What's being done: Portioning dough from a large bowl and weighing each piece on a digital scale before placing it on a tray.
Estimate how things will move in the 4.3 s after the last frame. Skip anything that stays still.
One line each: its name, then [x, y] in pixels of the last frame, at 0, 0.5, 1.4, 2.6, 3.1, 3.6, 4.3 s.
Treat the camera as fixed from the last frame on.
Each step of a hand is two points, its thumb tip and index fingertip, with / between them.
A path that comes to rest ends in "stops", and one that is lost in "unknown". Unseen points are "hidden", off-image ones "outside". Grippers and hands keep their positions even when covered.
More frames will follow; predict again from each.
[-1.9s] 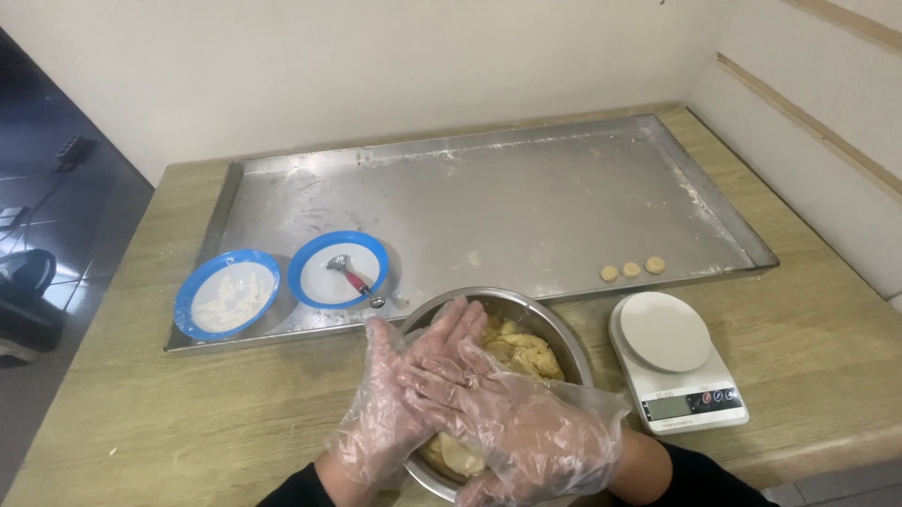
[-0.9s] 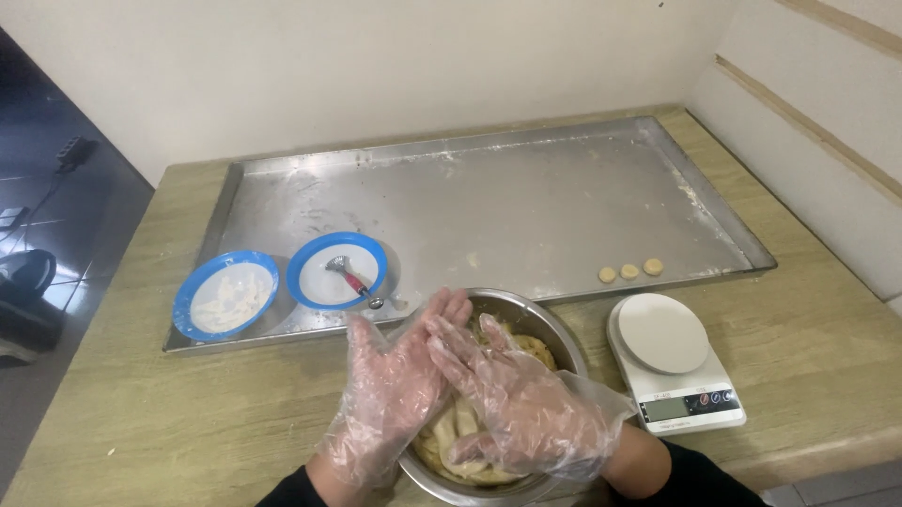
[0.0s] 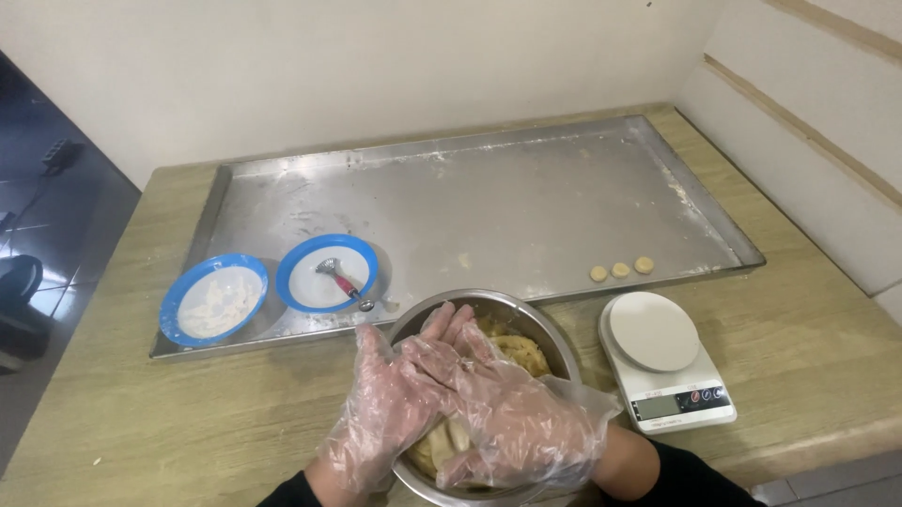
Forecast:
left hand: [360, 321]/[452, 305] [326, 318]/[425, 293] [365, 324]/[458, 315] [332, 322]/[434, 294] [331, 324]/[430, 291] [352, 321]/[453, 305] [352, 322]/[454, 307]
right hand: [438, 473]/[402, 362] [444, 451]/[418, 358] [445, 464]/[420, 350] [447, 467]/[413, 358] [451, 506]/[396, 396] [445, 498]/[398, 378] [450, 496]/[402, 379]

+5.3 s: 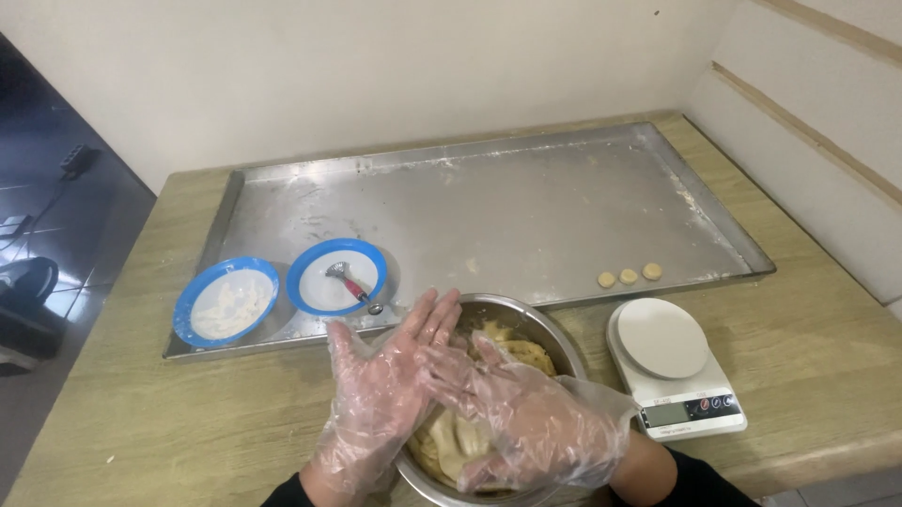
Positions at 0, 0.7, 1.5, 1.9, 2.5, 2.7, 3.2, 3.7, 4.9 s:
small piece of dough: hidden hidden [478, 370] [477, 368] [475, 363] [478, 371] [467, 371] stops
left hand: [330, 318]/[438, 293] [355, 322]/[459, 305] [481, 383]/[483, 363] [477, 375]/[479, 370] [484, 375]/[488, 372] [469, 368]/[492, 367] [485, 382]/[489, 368] [473, 369]/[477, 364] [480, 384]/[475, 369]
right hand: [456, 480]/[419, 369] [490, 381]/[471, 323] [480, 383]/[480, 336] [466, 391]/[471, 324] [486, 355]/[479, 337] [471, 381]/[517, 284] [477, 387]/[469, 321] [462, 379]/[486, 313] [481, 387]/[472, 306]

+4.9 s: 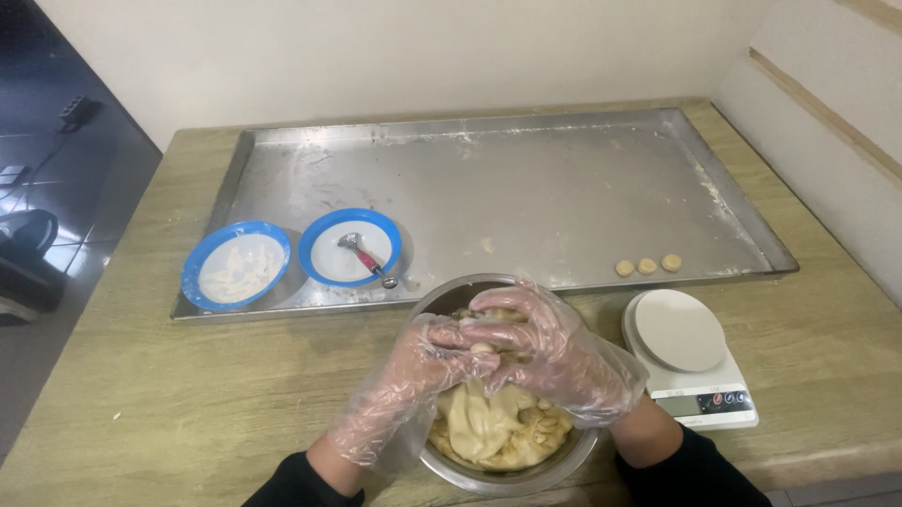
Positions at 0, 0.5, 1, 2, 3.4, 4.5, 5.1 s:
small piece of dough: [482, 348] [481, 338] [485, 343] [483, 339] [484, 345] [472, 321] [468, 306]
left hand: [497, 366]/[492, 351] [494, 347]/[506, 346] [508, 355]/[512, 337] [515, 353]/[521, 346] [521, 361]/[502, 346] [468, 319]/[492, 328] [462, 329]/[475, 330]
right hand: [497, 369]/[492, 287] [474, 362]/[487, 318] [486, 355]/[532, 276] [476, 365]/[494, 310] [489, 353]/[474, 332] [478, 358]/[488, 286] [481, 380]/[481, 287]

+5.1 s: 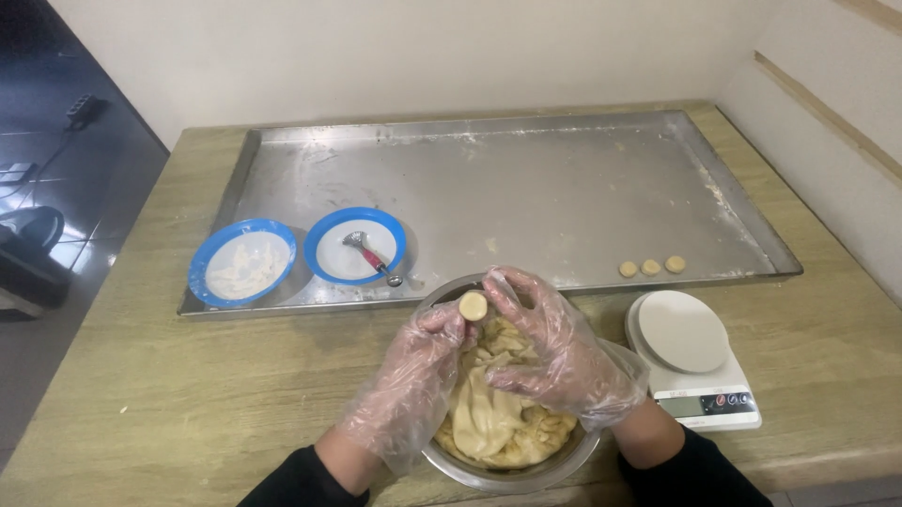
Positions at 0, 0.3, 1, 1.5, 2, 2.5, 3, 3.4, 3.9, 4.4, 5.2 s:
small piece of dough: [474, 306] [475, 312] [492, 331] [466, 299] [471, 304] [487, 322] [489, 333] [492, 337] [495, 338] [486, 339] [500, 351]
left hand: [468, 328]/[480, 329] [470, 323]/[487, 331] [481, 336]/[497, 334] [462, 308]/[466, 310] [467, 311]/[474, 309] [494, 327]/[497, 320] [516, 340]/[514, 329] [505, 345]/[503, 329] [509, 355]/[504, 337] [513, 344]/[508, 321] [525, 371]/[520, 334]
right hand: [485, 379]/[487, 287] [491, 379]/[490, 292] [501, 356]/[505, 294] [524, 293]/[501, 274] [499, 310]/[491, 294] [505, 333]/[515, 322] [497, 351]/[498, 322] [493, 357]/[486, 318] [495, 347]/[491, 318] [500, 358]/[496, 319] [495, 367]/[501, 311]

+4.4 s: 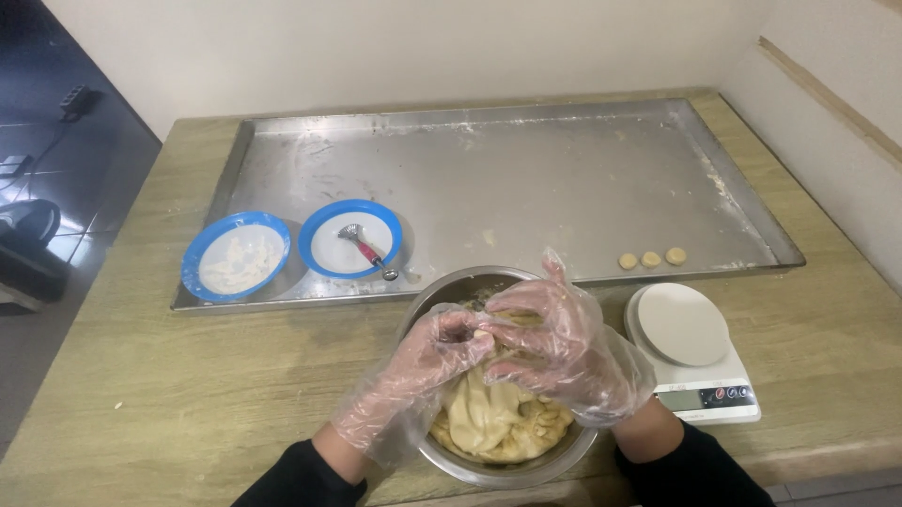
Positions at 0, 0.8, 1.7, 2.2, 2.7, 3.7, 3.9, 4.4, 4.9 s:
small piece of dough: [482, 335] [495, 348] [494, 346] [497, 342] [488, 335] [497, 368] [495, 373] [493, 359] [491, 369]
left hand: [509, 341]/[505, 317] [522, 368]/[517, 330] [521, 356]/[519, 321] [509, 347]/[510, 320] [498, 342]/[493, 321] [497, 385]/[498, 356] [501, 385]/[499, 335] [503, 374]/[513, 337] [510, 393]/[507, 363]
right hand: [496, 355]/[492, 315] [490, 365]/[496, 308] [491, 355]/[518, 298] [497, 352]/[537, 295] [499, 347]/[552, 286] [508, 353]/[513, 325] [504, 354]/[517, 292] [500, 350]/[501, 322] [490, 399]/[475, 345]

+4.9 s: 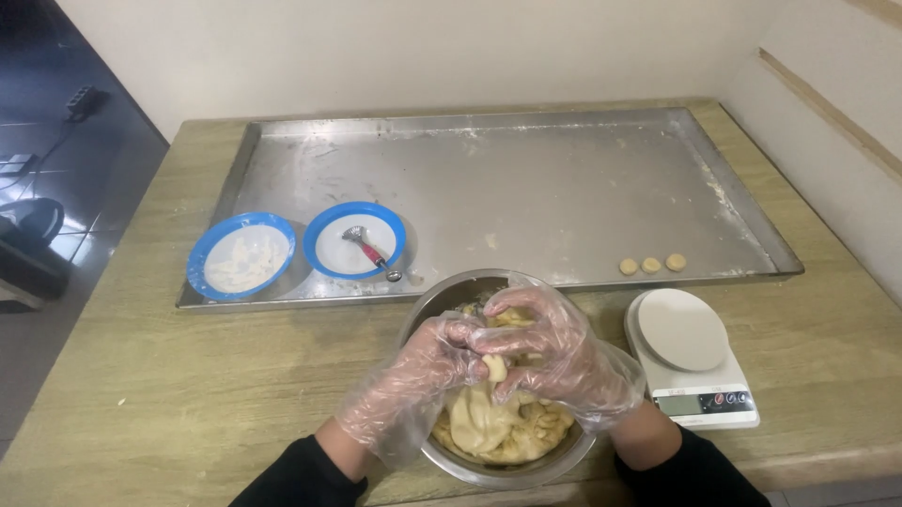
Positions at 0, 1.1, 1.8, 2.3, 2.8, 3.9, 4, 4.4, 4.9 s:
small piece of dough: [495, 368] [492, 345] [495, 354] [489, 347] [492, 352] [496, 352] [492, 356] [499, 360] [487, 340]
left hand: [513, 390]/[510, 362] [512, 359]/[512, 346] [512, 369]/[519, 348] [500, 356]/[507, 345] [525, 374]/[514, 350] [523, 381]/[512, 356] [526, 379]/[515, 350] [526, 381]/[505, 360] [521, 361]/[505, 351]
right hand: [492, 397]/[479, 343] [490, 326]/[538, 285] [498, 343]/[533, 280] [482, 353]/[562, 274] [486, 353]/[517, 314] [481, 377]/[493, 336] [481, 378]/[488, 345] [484, 369]/[502, 335] [484, 355]/[527, 304]

